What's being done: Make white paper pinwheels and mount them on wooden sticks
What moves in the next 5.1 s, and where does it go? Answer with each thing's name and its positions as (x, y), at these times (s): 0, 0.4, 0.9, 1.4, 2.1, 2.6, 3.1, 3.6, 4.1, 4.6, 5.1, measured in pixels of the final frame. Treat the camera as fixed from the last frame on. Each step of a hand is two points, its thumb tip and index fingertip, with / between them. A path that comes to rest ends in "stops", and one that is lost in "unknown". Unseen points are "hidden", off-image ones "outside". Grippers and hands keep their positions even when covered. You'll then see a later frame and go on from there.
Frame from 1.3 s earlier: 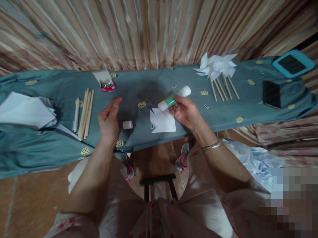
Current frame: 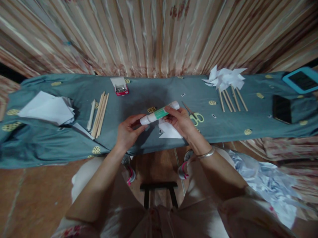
green and white glue stick: (162, 112) (161, 112) (160, 113) (157, 115) (153, 113) stops
white paper square with diagonal cuts: (169, 129) (169, 129) (169, 129) (169, 129) (172, 126) (175, 126) stops
left hand: (149, 126)/(145, 117) (149, 126)/(145, 116) (148, 124)/(144, 115) (150, 124)/(147, 115) (150, 121)/(149, 110) (171, 135)/(172, 134) (174, 136)/(175, 131) (173, 137)/(176, 136) stops
right hand: (164, 107)/(166, 110) (163, 106)/(166, 110) (160, 108)/(162, 111) (156, 111)/(157, 113) (181, 125)/(178, 125) (183, 132)/(178, 132) (178, 135)/(178, 136) (178, 133)/(179, 136) (178, 134)/(179, 137) (180, 132)/(175, 132) (182, 135)/(172, 133)

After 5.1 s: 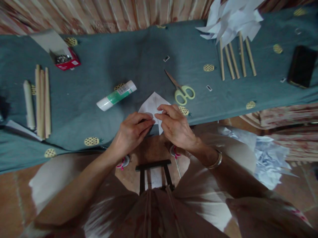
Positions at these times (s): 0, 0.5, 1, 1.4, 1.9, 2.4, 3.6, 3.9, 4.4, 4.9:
left hand: (152, 126)/(156, 122) (153, 126)/(156, 123) (145, 120)/(148, 118) (155, 131)/(157, 126) (153, 128)/(153, 126) (142, 128)/(145, 127) (151, 134)/(157, 128) (151, 134)/(156, 131) (152, 132)/(156, 128) (152, 131)/(158, 128)
right hand: (165, 120)/(153, 119) (169, 113)/(158, 109) (169, 116)/(161, 111) (170, 114)/(163, 108) (173, 102)/(161, 85) (174, 120)/(162, 109) (161, 126)/(159, 128) (161, 125)/(159, 127) stops

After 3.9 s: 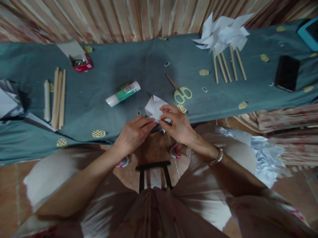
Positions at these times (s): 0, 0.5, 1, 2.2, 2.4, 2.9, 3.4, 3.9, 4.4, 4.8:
left hand: (152, 128)/(156, 126) (153, 126)/(157, 124) (153, 126)/(158, 124) (152, 122)/(157, 120) stops
right hand: (161, 121)/(159, 123) (162, 121)/(161, 123) (161, 121)/(161, 122) (158, 116)/(158, 119) (158, 117)/(159, 118) (161, 116)/(160, 118) (161, 116)/(160, 119) (163, 115)/(157, 115) (164, 116)/(155, 117) (162, 117)/(153, 118)

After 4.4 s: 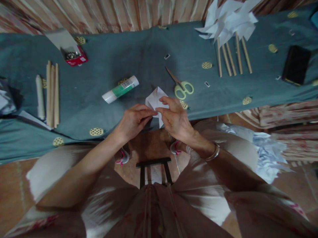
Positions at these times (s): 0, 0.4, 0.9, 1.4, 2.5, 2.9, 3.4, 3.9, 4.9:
white paper square with diagonal cuts: (157, 104) (156, 104) (157, 104) (160, 108) (152, 109) (150, 109) (149, 108) stops
left hand: (151, 116)/(157, 116) (151, 117)/(156, 115) (151, 116)/(157, 114) (150, 117)/(155, 113) (152, 125)/(154, 124) (149, 124)/(150, 123) (148, 124)/(150, 123) (148, 125)/(152, 119) (148, 123)/(152, 122)
right hand: (164, 113)/(154, 114) (161, 114)/(152, 115) (166, 110)/(154, 102) (164, 95)/(162, 81) (164, 104)/(161, 94) (166, 115)/(157, 117) (156, 118)/(154, 121) (153, 114)/(153, 116) (153, 115)/(152, 117)

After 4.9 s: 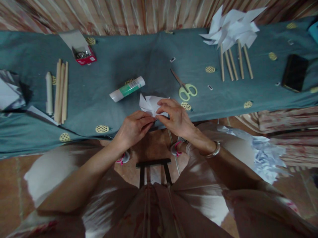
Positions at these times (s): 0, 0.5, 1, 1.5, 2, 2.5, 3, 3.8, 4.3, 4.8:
white paper square with diagonal cuts: (153, 106) (153, 106) (152, 106) (151, 105) (152, 107) (149, 103) (145, 104) (150, 107) (152, 108) (154, 108)
left hand: (153, 122)/(156, 121) (153, 122)/(156, 121) (153, 123)/(156, 121) (152, 123)/(155, 122) (152, 122)/(156, 119) (140, 112)/(144, 112) (150, 122)/(152, 119) (151, 124)/(152, 118) (152, 124)/(155, 122) (150, 124)/(154, 123)
right hand: (158, 115)/(156, 116) (157, 115)/(153, 113) (158, 115)/(151, 116) (155, 116)/(147, 118) (163, 110)/(152, 106) (161, 100)/(157, 92) (150, 95)/(151, 97) (160, 102)/(160, 100) (167, 104)/(162, 103) (161, 124)/(156, 121)

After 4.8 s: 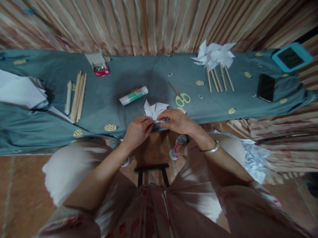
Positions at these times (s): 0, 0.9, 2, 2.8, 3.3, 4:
right hand: (161, 125)/(157, 122) (158, 119)/(158, 120) (157, 118)/(159, 120) (161, 114)/(154, 114) (160, 116)/(152, 114) (157, 118)/(149, 120)

